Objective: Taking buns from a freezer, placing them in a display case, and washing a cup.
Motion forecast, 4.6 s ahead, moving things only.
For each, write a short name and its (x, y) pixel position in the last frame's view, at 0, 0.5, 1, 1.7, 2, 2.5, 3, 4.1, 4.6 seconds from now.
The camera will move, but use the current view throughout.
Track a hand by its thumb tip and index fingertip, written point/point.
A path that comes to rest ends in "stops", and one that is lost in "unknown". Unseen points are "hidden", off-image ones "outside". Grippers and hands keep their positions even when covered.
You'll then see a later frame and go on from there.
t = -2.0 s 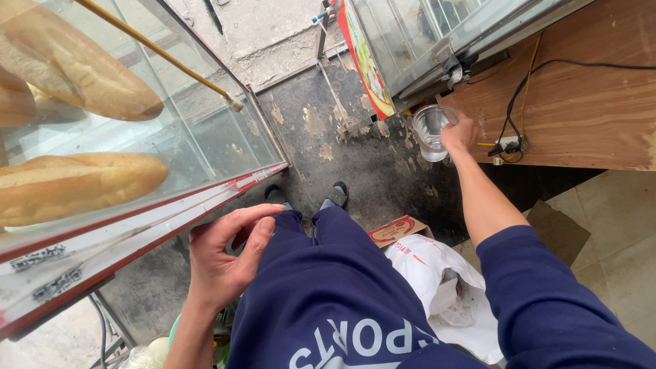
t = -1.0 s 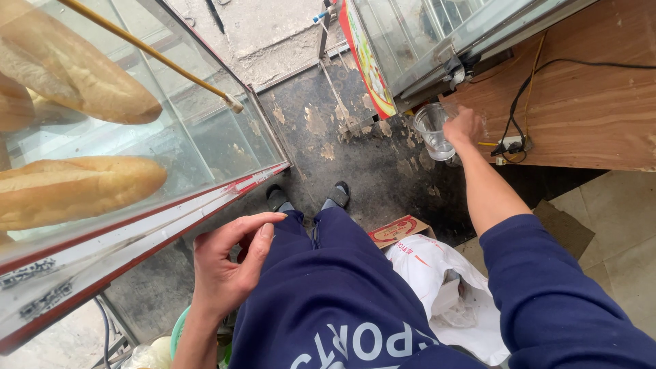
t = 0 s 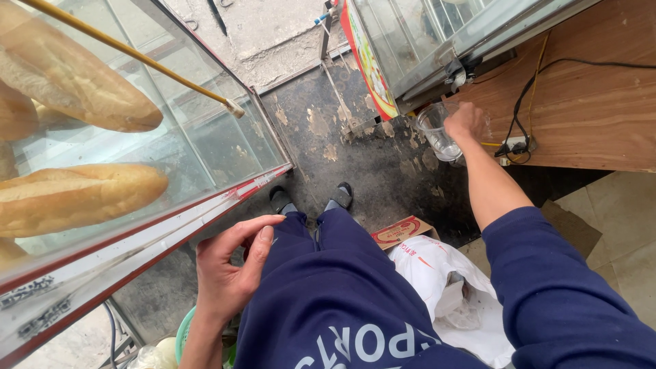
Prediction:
clear plastic cup: (440, 131) (439, 132) (440, 132) (438, 132) (438, 133) (438, 132) (437, 131) (518, 184) outside
left hand: (268, 230)/(281, 221) (266, 229)/(279, 219) (265, 230)/(278, 221) (267, 235)/(279, 224) (270, 234)/(282, 224) (273, 233)/(284, 223) (275, 234)/(287, 225) (547, 254)/(528, 273) outside
right hand: (453, 123)/(455, 112) (454, 121)/(452, 120) (451, 117)/(451, 117) (451, 116)/(449, 113) (448, 108)/(449, 108) (451, 114)/(463, 96) (447, 110)/(466, 93) (524, 212)/(543, 207) outside

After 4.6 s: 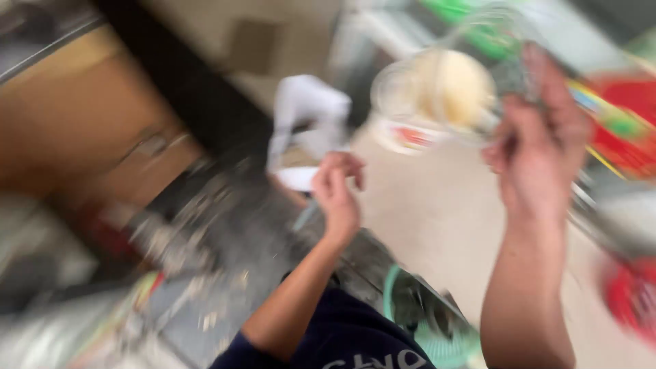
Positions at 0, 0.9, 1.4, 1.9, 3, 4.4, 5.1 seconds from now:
clear plastic cup: (461, 82) outside outside outside outside outside outside
left hand: (343, 165)/(356, 174) outside outside outside/(638, 361) outside outside outside
right hand: (509, 105)/(531, 54) outside outside outside outside outside outside

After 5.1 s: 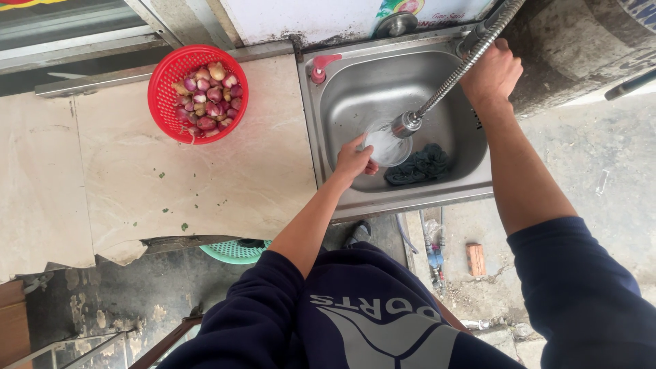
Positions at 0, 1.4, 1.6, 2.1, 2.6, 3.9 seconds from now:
right hand: (468, 59)/(483, 60) (466, 57)/(483, 61) (466, 56)/(482, 58) (469, 58)/(482, 54) (475, 61)/(485, 53) (490, 45)/(492, 48)

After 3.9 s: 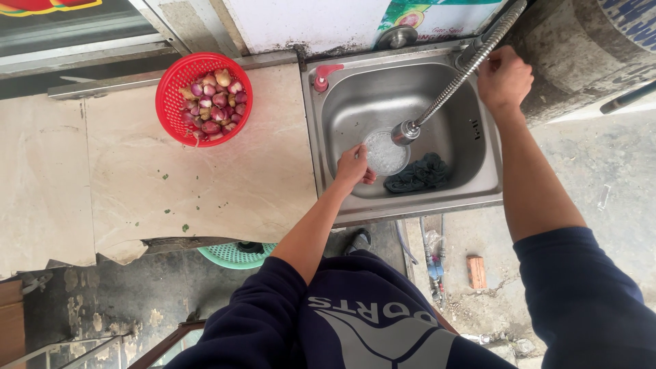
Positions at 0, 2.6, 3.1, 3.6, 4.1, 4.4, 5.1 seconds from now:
clear plastic cup: (385, 152) outside outside outside outside outside outside
left hand: (365, 147)/(365, 143) outside outside outside outside outside outside
right hand: (488, 58)/(490, 60) outside outside outside outside outside outside

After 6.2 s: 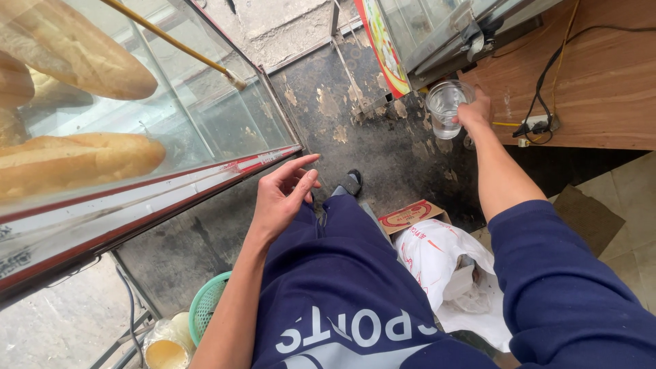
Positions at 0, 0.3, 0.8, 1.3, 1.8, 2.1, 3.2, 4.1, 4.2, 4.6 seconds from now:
left hand: (316, 173)/(318, 156) (316, 173)/(319, 156) (309, 169)/(314, 152) (308, 171)/(312, 153) (306, 169)/(311, 151) (308, 169)/(312, 151) (300, 167)/(307, 151) (295, 166)/(303, 154) stops
right hand: (466, 106)/(478, 88) (468, 104)/(476, 84) (469, 103)/(473, 85) (473, 102)/(477, 85) (469, 104)/(469, 93) (473, 103)/(471, 96) (468, 94)/(471, 95) (467, 85)/(470, 86) stops

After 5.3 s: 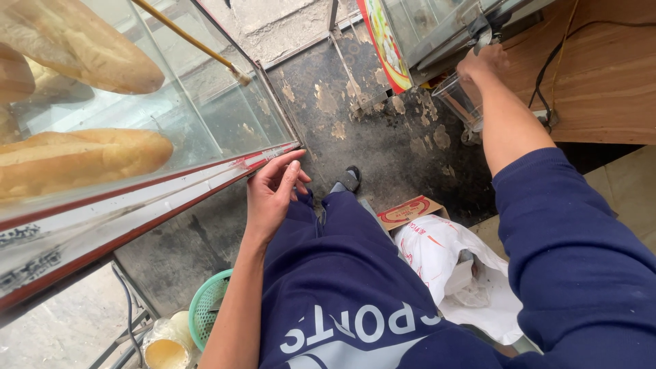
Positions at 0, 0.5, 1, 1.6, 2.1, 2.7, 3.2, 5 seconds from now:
clear plastic cup: (459, 101) (458, 98) (478, 110) (579, 264) outside outside outside outside
left hand: (298, 165)/(305, 153) (301, 166)/(309, 155) (391, 160)/(400, 152) (517, 271)/(496, 281) outside outside outside outside
right hand: (474, 79)/(495, 54) (469, 59)/(486, 57) (498, 113)/(503, 99) (577, 291)/(605, 287) outside outside outside unknown

